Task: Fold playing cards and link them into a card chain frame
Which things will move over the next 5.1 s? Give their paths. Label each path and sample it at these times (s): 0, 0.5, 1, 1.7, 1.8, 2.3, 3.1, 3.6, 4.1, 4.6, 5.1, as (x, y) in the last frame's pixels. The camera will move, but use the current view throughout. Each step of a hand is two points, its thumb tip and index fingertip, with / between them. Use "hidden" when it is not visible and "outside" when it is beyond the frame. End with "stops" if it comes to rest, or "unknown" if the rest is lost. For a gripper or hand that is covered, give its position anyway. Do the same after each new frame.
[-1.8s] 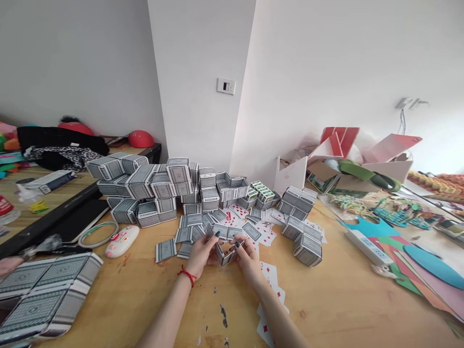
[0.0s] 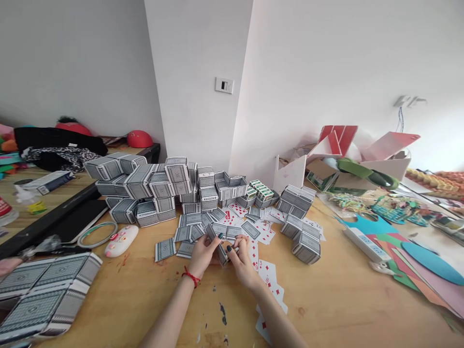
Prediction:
chain of folded playing cards: (224, 252) (225, 251) (226, 251) (225, 250) (225, 250) (227, 249) (216, 239) (215, 243) (218, 240) (215, 239) (215, 244)
playing card with gray back: hidden hidden hidden hidden hidden hidden (252, 248) (251, 242) (251, 239) (250, 237) (244, 243)
left hand: (221, 237)/(220, 236) (221, 237)/(220, 236) (222, 237)/(220, 235) (221, 237)/(219, 235) (221, 236)/(218, 235) (221, 239)/(221, 237) (208, 231)/(211, 229) (204, 229)/(213, 231) (214, 238)/(214, 229) (216, 245)/(218, 228) (218, 251)/(221, 232)
right hand: (231, 247)/(235, 249) (225, 263)/(233, 248) (230, 262)/(232, 250) (222, 262)/(229, 244) (224, 261)/(229, 243) (229, 261)/(236, 232) (245, 263)/(253, 242) (249, 245)/(252, 248) (259, 235)/(254, 238) (254, 240)/(255, 234) (252, 242)/(253, 241)

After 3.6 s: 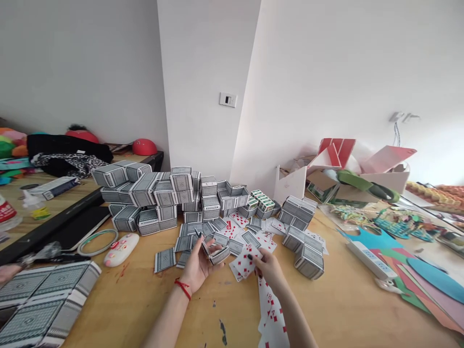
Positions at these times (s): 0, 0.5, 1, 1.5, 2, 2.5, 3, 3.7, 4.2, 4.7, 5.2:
playing card with gray back: (252, 254) (253, 250) (252, 249) (246, 255) (242, 259) (237, 259) (235, 260) (234, 259) hidden hidden hidden
folded gray playing card: (235, 247) (235, 247) (235, 247) (235, 247) (235, 247) (235, 247) (235, 247) (235, 247) (239, 249) (250, 245) (248, 249)
left hand: (205, 239)/(214, 241) (215, 249)/(215, 239) (218, 256)/(219, 239) (220, 263)/(222, 243) (219, 264)/(223, 246) (222, 264)/(224, 247) (223, 263)/(224, 247) (224, 262)/(224, 247) (216, 252)/(218, 244) stops
right hand: (251, 257)/(253, 260) (261, 247)/(256, 250) (256, 252)/(257, 246) (254, 254)/(254, 253) (252, 257)/(249, 258) (249, 261)/(244, 261) (243, 269)/(237, 258) (244, 269)/(239, 255) (238, 255)/(239, 242) (256, 247)/(256, 247) (253, 250)/(253, 248)

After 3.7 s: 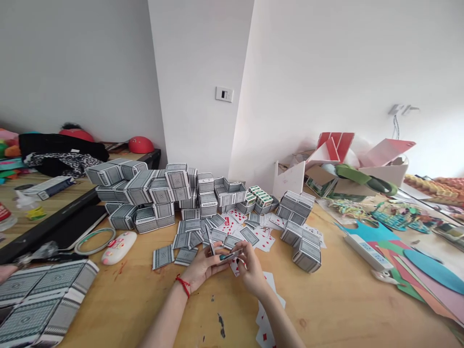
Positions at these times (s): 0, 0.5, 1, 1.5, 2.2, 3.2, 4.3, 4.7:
folded gray playing card: (231, 242) (237, 244) (247, 240) (244, 245) (243, 249) stops
left hand: (221, 258)/(222, 243) (214, 248)/(215, 241) (212, 247)/(216, 242) (212, 249)/(217, 243) (222, 256)/(222, 245) (224, 257)/(223, 246) stops
right hand: (241, 264)/(236, 251) (236, 251)/(237, 237) (254, 243)/(254, 242) (251, 245)/(250, 244) (251, 243)/(248, 244) (252, 243)/(249, 238) stops

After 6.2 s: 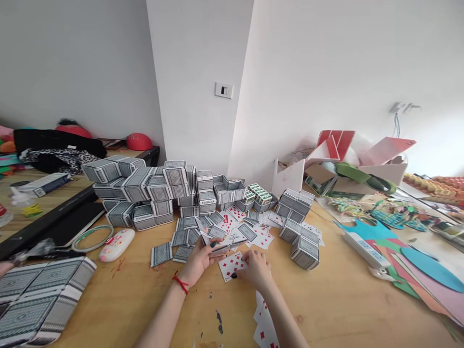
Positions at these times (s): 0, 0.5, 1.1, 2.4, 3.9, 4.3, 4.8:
chain of folded playing cards: (215, 249) (209, 252) (207, 265) (210, 272) (214, 275) (214, 274) (212, 272)
red diamonds playing card: (232, 266) (232, 271) (245, 247) (236, 243) (231, 250) (229, 247) (226, 243)
left hand: (213, 244)/(212, 228) (200, 233)/(209, 230) (203, 234)/(215, 233) (218, 251)/(222, 245) (224, 256)/(227, 253) (221, 250)/(225, 245) (220, 246)/(224, 243)
right hand: (239, 274)/(243, 262) (235, 279)/(238, 263) (246, 248)/(247, 245) (256, 246)/(246, 246) (244, 260)/(234, 243) (240, 253)/(234, 241) (233, 262)/(232, 239)

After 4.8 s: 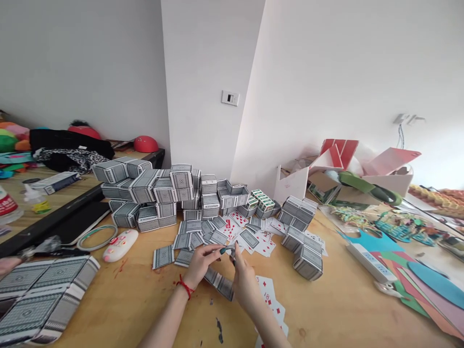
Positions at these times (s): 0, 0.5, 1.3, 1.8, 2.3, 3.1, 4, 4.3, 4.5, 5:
chain of folded playing cards: (214, 277) (210, 293) (210, 296) (208, 294) (203, 280) (202, 277) (202, 282) stops
red diamonds playing card: (229, 248) (228, 262) (234, 269) (236, 263) hidden hidden hidden hidden hidden hidden
playing card with gray back: hidden hidden hidden (244, 244) (237, 245) (236, 240) (227, 250) stops
left hand: (223, 251)/(226, 248) (222, 255)/(226, 266) (231, 258)/(240, 274) (228, 254)/(238, 270) (213, 243)/(224, 248) (212, 243)/(215, 235) stops
right hand: (235, 268)/(235, 245) (232, 265)/(240, 271) (243, 258)/(238, 269) (244, 255)/(236, 260) (237, 247)/(235, 242) (240, 245)/(241, 246) (237, 251)/(233, 251) (234, 256)/(234, 260) stops

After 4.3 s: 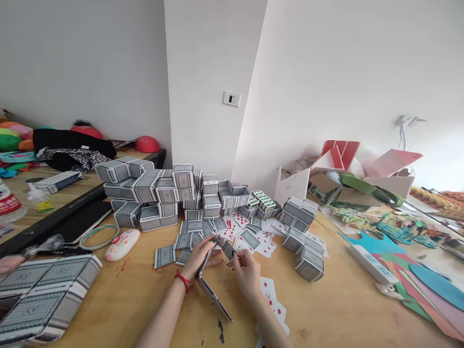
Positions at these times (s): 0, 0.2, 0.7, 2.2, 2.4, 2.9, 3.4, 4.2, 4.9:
chain of folded playing cards: (203, 281) (203, 281) (202, 281) (199, 288) (199, 289) (199, 291) (200, 291) stops
playing card with gray back: (228, 249) (227, 250) (228, 250) (229, 252) (225, 256) (220, 262) (221, 264) (227, 249) (223, 250)
left hand: (216, 243)/(217, 235) (216, 245)/(218, 236) (215, 243)/(217, 235) (217, 246)/(221, 244) (218, 246)/(222, 248) (217, 247)/(222, 246) (217, 243)/(219, 240) stops
right hand: (235, 256)/(235, 260) (234, 257)/(233, 261) (236, 255)/(236, 260) (239, 257)/(235, 256) (234, 260)/(229, 258) (216, 280)/(220, 253) (216, 282)/(220, 254) (233, 256)/(232, 249) (229, 258)/(229, 251)

